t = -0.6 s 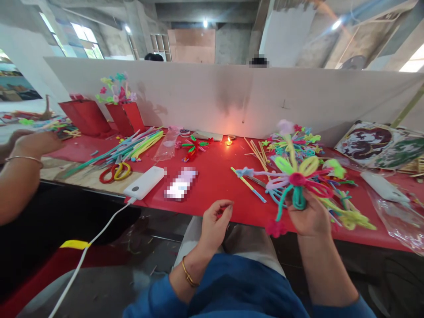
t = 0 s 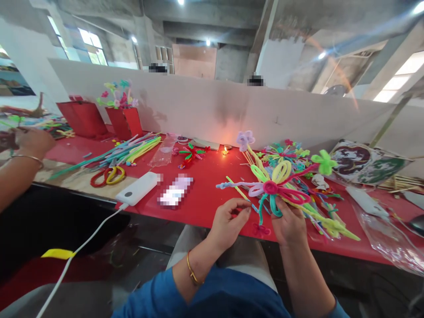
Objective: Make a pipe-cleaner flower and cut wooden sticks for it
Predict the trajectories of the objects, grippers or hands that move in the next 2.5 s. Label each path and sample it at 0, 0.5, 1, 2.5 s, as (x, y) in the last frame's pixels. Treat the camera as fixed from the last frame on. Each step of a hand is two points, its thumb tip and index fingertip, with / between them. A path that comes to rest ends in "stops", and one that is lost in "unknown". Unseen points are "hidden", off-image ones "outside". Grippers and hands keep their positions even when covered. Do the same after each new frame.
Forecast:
multicolored pipe-cleaner flower: (270, 188) (265, 186) (261, 185) (233, 192)
left hand: (249, 209)/(253, 206) (253, 202)/(256, 199) (252, 201)/(255, 199) (234, 192)/(238, 192)
right hand: (278, 197)/(281, 193) (272, 193)/(273, 190) (268, 191)/(267, 188) (235, 212)/(232, 190)

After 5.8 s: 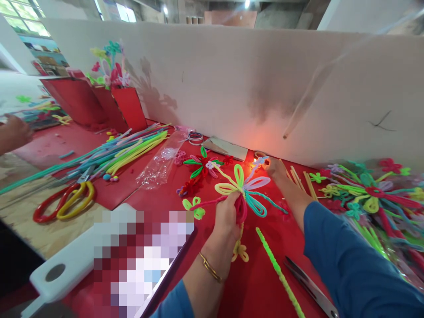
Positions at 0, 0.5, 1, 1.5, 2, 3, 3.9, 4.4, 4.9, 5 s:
multicolored pipe-cleaner flower: (242, 190) (244, 190) (245, 190) (247, 193) (269, 203) (275, 208) (270, 204) (252, 196) (245, 194) (245, 193)
small thin glue stick: hidden hidden (265, 162) (274, 162) (300, 188) (284, 212) (280, 206) (288, 164) (263, 162) (262, 161)
left hand: (240, 192)/(240, 197) (242, 191)/(241, 199) (244, 191)/(244, 198) (244, 193)/(243, 199) (271, 203)/(265, 207) (277, 209)/(274, 207) (270, 204)/(268, 205) (253, 196)/(252, 197) (245, 194)/(245, 197) (244, 194)/(245, 196)

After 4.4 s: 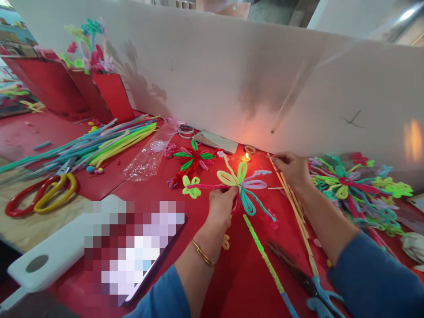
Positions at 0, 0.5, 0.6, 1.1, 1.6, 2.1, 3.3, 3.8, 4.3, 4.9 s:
multicolored pipe-cleaner flower: (240, 185) (233, 184) (233, 183) (233, 183) (240, 184) (241, 184) (236, 180) (243, 184) (256, 194) (263, 201)
green and blue wrapped stick: (270, 266) (270, 266) (270, 266) (270, 266) (270, 266) (270, 266) (270, 266) (272, 267) (288, 236) (288, 240)
small thin glue stick: (273, 156) (251, 154) (250, 154) (252, 154) (248, 182) (250, 185) hidden hidden hidden hidden
left hand: (240, 185)/(239, 186) (233, 184)/(233, 187) (233, 184)/(233, 186) (233, 183)/(232, 185) (241, 184)/(240, 185) (244, 185)/(241, 185) (238, 184)/(231, 186) (244, 187)/(239, 189) (257, 197)/(252, 200) (266, 204)/(259, 206)
right hand: (273, 160)/(271, 159) (255, 160)/(248, 157) (254, 160)/(249, 157) (254, 154)/(252, 156) (250, 185)/(246, 187) (255, 189)/(250, 190) (284, 231)/(278, 227) (260, 245)/(256, 239) (286, 233)/(279, 222) (280, 222)/(272, 217)

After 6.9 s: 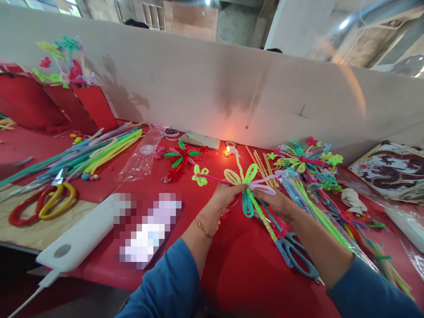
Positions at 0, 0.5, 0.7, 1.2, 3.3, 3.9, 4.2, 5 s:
multicolored pipe-cleaner flower: (245, 185) (245, 185) (241, 183) (243, 185) (249, 166) (237, 174) (236, 175) (237, 171)
green and blue wrapped stick: (268, 226) (270, 226) (268, 223) (268, 226) (267, 207) (253, 214) (250, 217) (247, 212)
left hand: (248, 185)/(245, 188) (247, 185)/(244, 186) (244, 182)/(240, 185) (246, 184)/(243, 186) (232, 175)/(231, 169) (240, 175)/(239, 178) (236, 173)/(236, 178) (237, 169)/(236, 173)
right hand: (252, 191)/(246, 190) (257, 193)/(256, 193) (260, 192)/(258, 199) (260, 198)/(256, 194) (269, 218)/(269, 218) (254, 225)/(253, 224) (251, 227)/(250, 226) (254, 226)/(253, 227)

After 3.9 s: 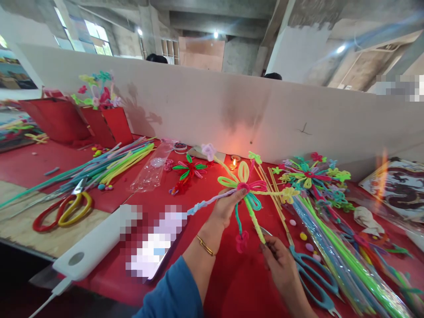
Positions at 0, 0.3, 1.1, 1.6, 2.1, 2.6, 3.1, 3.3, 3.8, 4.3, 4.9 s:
multicolored pipe-cleaner flower: (242, 188) (241, 189) (242, 185) (241, 183) (246, 188) (244, 189) (243, 188) (242, 188) (235, 183) stops
green and blue wrapped stick: (259, 231) (257, 233) (255, 227) (252, 226) (253, 233) (252, 232) (253, 236) (251, 235) (247, 223) (242, 220) (240, 219)
clear bag of pipe cleaners: (335, 247) (335, 247) (335, 247) (335, 247) (347, 238) (351, 241) (351, 241) (351, 241) (347, 237) (343, 237) (374, 221)
left hand: (246, 189)/(245, 192) (242, 188)/(242, 192) (243, 184)/(241, 187) (241, 184)/(239, 184) (245, 188)/(245, 187) (243, 188)/(243, 187) (242, 188)/(241, 187) (240, 187)/(239, 187) (233, 181)/(232, 183) (229, 181)/(230, 181) (228, 181)/(231, 180)
right hand: (261, 242)/(260, 241) (257, 243)/(257, 243) (261, 243)/(260, 244) (313, 247)/(304, 243) (353, 261)/(339, 253) (338, 264)/(329, 261) (335, 250)/(334, 251) (325, 248)/(324, 246) (340, 249)/(341, 251) (350, 252)/(343, 241) (399, 244)/(392, 229)

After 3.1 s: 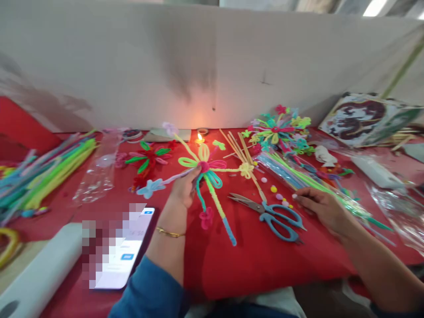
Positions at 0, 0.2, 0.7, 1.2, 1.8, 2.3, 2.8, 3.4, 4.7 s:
multicolored pipe-cleaner flower: (203, 166) (201, 167) (193, 163) (191, 162) (191, 162) (191, 162) (191, 163) (191, 163) (185, 160)
green and blue wrapped stick: (221, 211) (219, 211) (214, 201) (211, 198) (210, 198) (209, 196) (212, 201) (212, 201) (209, 195)
clear bag of pipe cleaners: (308, 185) (308, 185) (304, 181) (302, 182) (324, 160) (334, 155) (305, 173) (309, 179) (309, 179)
left hand: (201, 166)/(201, 166) (198, 166)/(199, 166) (189, 162)/(190, 164) (187, 163)/(188, 162) (187, 163)/(189, 161) (186, 163)/(189, 162) (189, 164)/(189, 164) (188, 164)/(188, 163) (179, 160)/(182, 161)
right hand: (293, 198)/(294, 197) (286, 198)/(286, 196) (298, 194)/(299, 195) (307, 192)/(302, 185) (342, 174)/(337, 162) (353, 171)/(349, 158) (305, 182)/(302, 173) (255, 166)/(247, 160) (284, 186)/(279, 186)

